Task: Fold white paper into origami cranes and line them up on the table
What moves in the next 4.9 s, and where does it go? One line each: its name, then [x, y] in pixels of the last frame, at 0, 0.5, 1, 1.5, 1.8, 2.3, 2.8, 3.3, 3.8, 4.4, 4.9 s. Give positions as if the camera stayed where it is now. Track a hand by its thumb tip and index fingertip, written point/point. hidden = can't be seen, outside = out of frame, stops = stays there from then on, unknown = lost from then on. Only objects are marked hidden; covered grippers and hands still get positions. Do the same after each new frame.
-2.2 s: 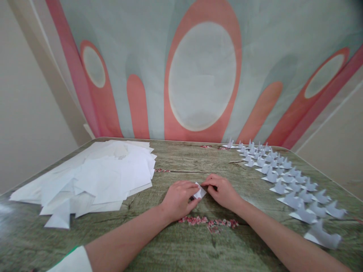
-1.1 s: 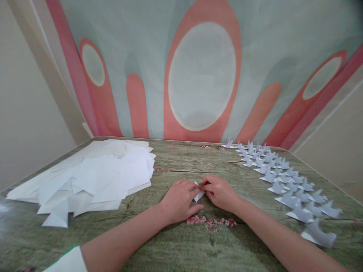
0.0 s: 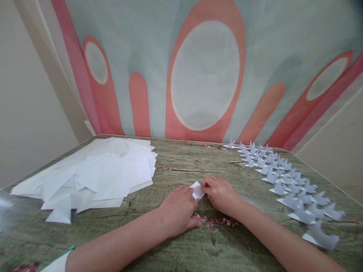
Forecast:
left hand: [202, 226]/[198, 204] [202, 225]/[199, 204] [201, 224]/[198, 204] [199, 229]/[198, 203] [194, 212]/[194, 199] [191, 194]/[192, 188] [191, 192]/[193, 188] [191, 188]/[193, 185] [192, 182]/[193, 185] [190, 180]/[191, 181] [190, 179]/[191, 181]
right hand: [206, 191]/[204, 193] [214, 204]/[199, 197] [214, 205]/[199, 198] [208, 192]/[201, 189] [206, 189]/[198, 185] [203, 191]/[197, 185] [201, 190]/[195, 185] [200, 185]/[195, 184] [199, 183]/[197, 184] [196, 180]/[194, 181] [196, 179]/[194, 182]

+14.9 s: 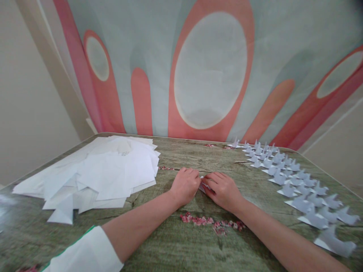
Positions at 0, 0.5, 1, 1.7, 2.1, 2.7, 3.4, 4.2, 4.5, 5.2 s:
left hand: [199, 182]/[197, 184] [197, 182]/[200, 180] [198, 184]/[201, 183] [196, 183]/[203, 182] [197, 183]/[203, 181] [198, 186]/[204, 181] [199, 187]/[207, 181] [203, 186]/[206, 176] [202, 187]/[207, 173] [204, 184]/[206, 180]
right hand: [205, 186]/[203, 184] [207, 185]/[204, 185] [206, 189]/[202, 185] [208, 195]/[201, 186] [208, 204]/[201, 187] [210, 217]/[205, 195] [211, 212]/[209, 204] [206, 187]/[210, 181] [205, 188]/[209, 180] [211, 181]/[207, 182]

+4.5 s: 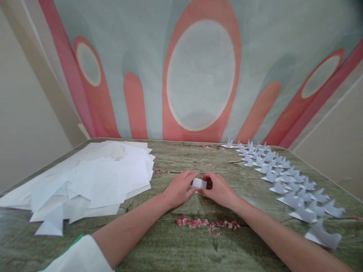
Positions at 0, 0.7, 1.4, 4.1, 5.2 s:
left hand: [197, 189]/[201, 174] [199, 186]/[200, 182] [191, 186]/[195, 187] unknown
right hand: [200, 190]/[204, 182] [206, 183]/[202, 184] [209, 182]/[204, 175] [204, 188]/[198, 183] [205, 189]/[200, 188]

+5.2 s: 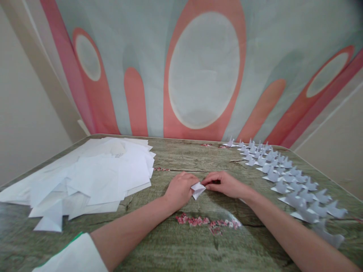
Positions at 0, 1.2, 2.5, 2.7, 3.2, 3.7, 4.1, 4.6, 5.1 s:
left hand: [194, 189]/[202, 186] [195, 187]/[202, 185] [200, 186]/[201, 180] [200, 186]/[203, 181] [200, 186]/[204, 183] [199, 186]/[204, 185] [200, 186]/[204, 185] [203, 194]/[203, 185] [202, 194]/[200, 188]
right hand: [206, 187]/[201, 187] [202, 187]/[198, 185] [199, 186]/[197, 184] [198, 186]/[197, 185] [200, 185]/[200, 186] [201, 185]/[201, 187] stops

